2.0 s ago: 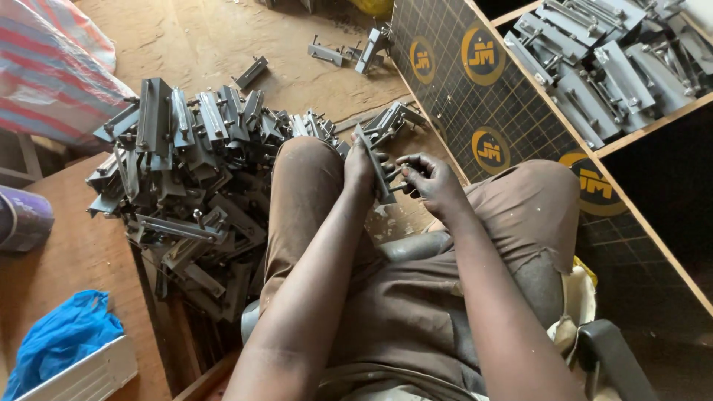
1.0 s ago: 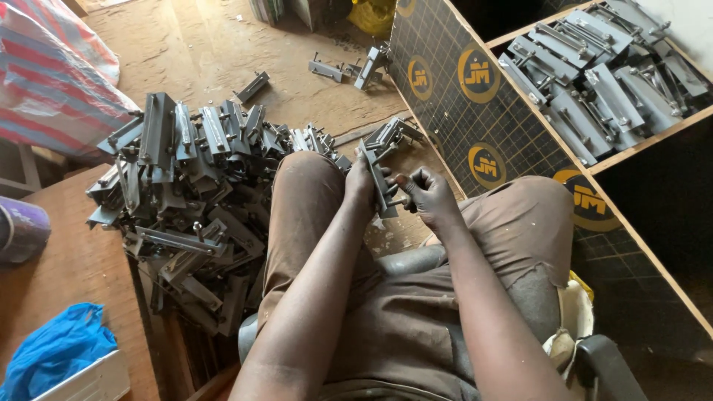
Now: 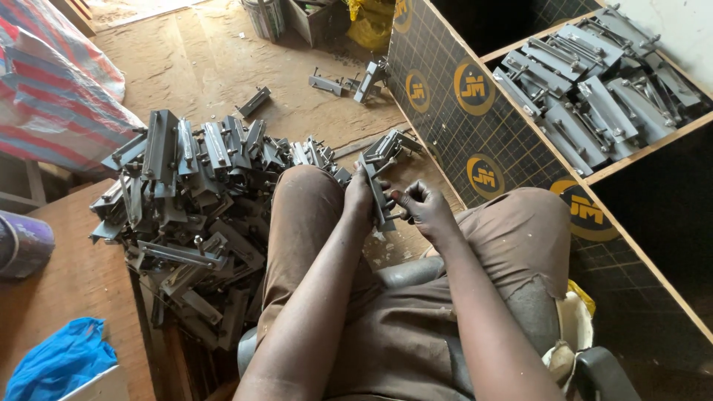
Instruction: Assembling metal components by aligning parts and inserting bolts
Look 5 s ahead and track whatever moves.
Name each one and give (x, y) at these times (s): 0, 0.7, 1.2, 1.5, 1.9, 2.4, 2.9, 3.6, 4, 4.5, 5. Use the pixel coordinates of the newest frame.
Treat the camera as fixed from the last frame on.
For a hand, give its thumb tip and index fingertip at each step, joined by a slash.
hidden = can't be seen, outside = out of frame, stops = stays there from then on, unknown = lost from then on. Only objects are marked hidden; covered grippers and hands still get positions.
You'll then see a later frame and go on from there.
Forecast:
left hand: (356, 161)/(373, 171) (358, 164)/(375, 175) (356, 164)/(376, 173) (355, 163)/(372, 172) (347, 164)/(370, 173) (341, 165)/(367, 174) (343, 162)/(374, 171) (338, 166)/(374, 170) (341, 165)/(374, 169) stops
right hand: (393, 191)/(402, 195) (393, 194)/(401, 198) (393, 195)/(394, 184) (390, 193)/(393, 187) (396, 184)/(396, 196) (389, 195)/(391, 200) (384, 204)/(384, 199) (389, 200)/(389, 194) (388, 202)/(389, 196) (389, 206)/(392, 201) (385, 202)/(393, 206)

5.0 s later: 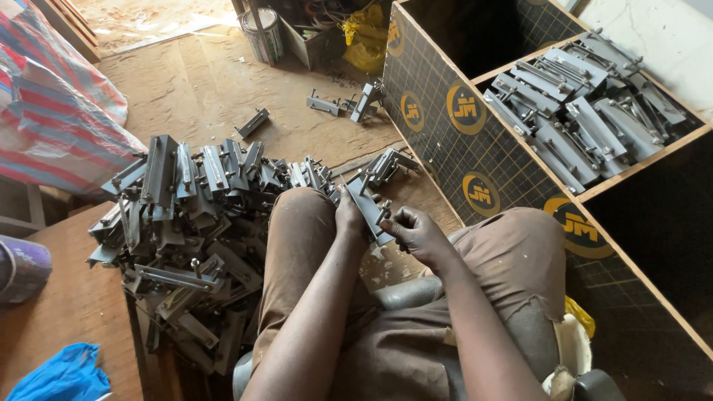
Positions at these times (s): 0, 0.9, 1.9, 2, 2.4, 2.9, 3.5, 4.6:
grey metal angle bracket with bolts: (369, 211) (370, 212) (388, 221) (390, 223) (388, 227) (389, 232) stops
left hand: (340, 184)/(371, 191) (340, 187)/(366, 193) (376, 190)/(395, 208) (380, 191)/(397, 210) (379, 193)/(397, 215) (384, 198)/(399, 221) (378, 194)/(396, 215) (386, 192)/(401, 213)
right hand: (380, 222)/(388, 226) (382, 225)/(385, 218) (417, 202)/(416, 184) (413, 204)/(412, 183) (401, 206)/(411, 186) (400, 207)/(410, 204) (403, 200)/(405, 191) (401, 207)/(404, 200)

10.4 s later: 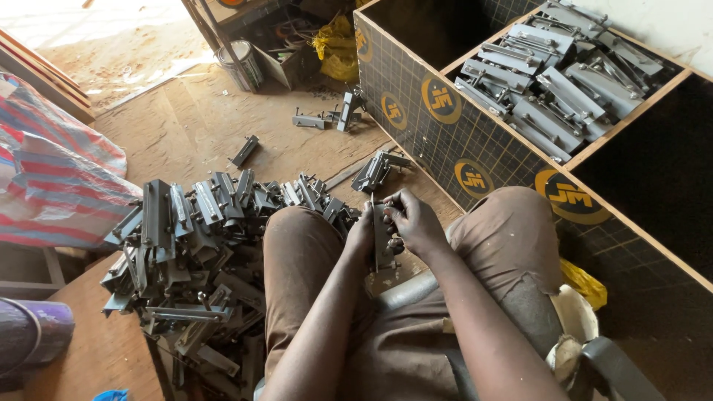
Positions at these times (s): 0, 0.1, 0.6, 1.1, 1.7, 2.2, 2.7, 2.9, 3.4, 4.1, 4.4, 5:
left hand: (372, 201)/(389, 218) (373, 201)/(390, 217) (373, 198)/(387, 217) (372, 196)/(375, 213) (364, 198)/(388, 216) (360, 206)/(386, 217) (361, 204)/(389, 217) (362, 201)/(386, 218) (356, 202)/(388, 217) stops
right hand: (388, 204)/(387, 202) (390, 202)/(392, 202) (385, 203)/(393, 204) (384, 205)/(400, 207) (383, 199)/(388, 201) (397, 199)/(394, 189) (395, 198)/(392, 192) (393, 197)/(390, 190) (393, 197)/(395, 193) (391, 197)/(396, 188) (394, 199)/(401, 191) (394, 200)/(401, 195)

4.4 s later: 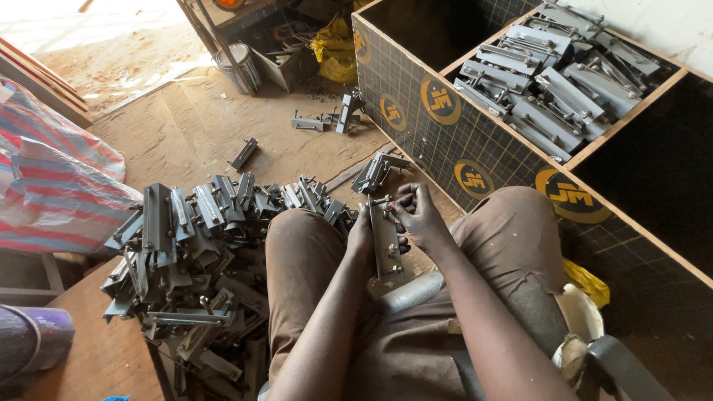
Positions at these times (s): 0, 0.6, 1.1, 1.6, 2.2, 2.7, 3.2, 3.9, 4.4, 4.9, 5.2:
left hand: (357, 204)/(390, 216) (356, 206)/(388, 218) (372, 199)/(397, 218) (359, 205)/(391, 217) (369, 200)/(391, 218) (369, 196)/(391, 218) (387, 192)/(404, 220) (392, 189)/(408, 222) (391, 192)/(409, 224) (391, 185)/(406, 218) (377, 200)/(396, 216)
right hand: (395, 200)/(402, 192) (396, 201)/(403, 196) (396, 201)/(397, 211) (393, 199)/(401, 198) (391, 198)/(399, 198) (394, 201)/(401, 195) (393, 197)/(395, 196) (395, 196)/(399, 206) (395, 200)/(401, 215) (400, 193)/(397, 205) (394, 193)/(397, 186)

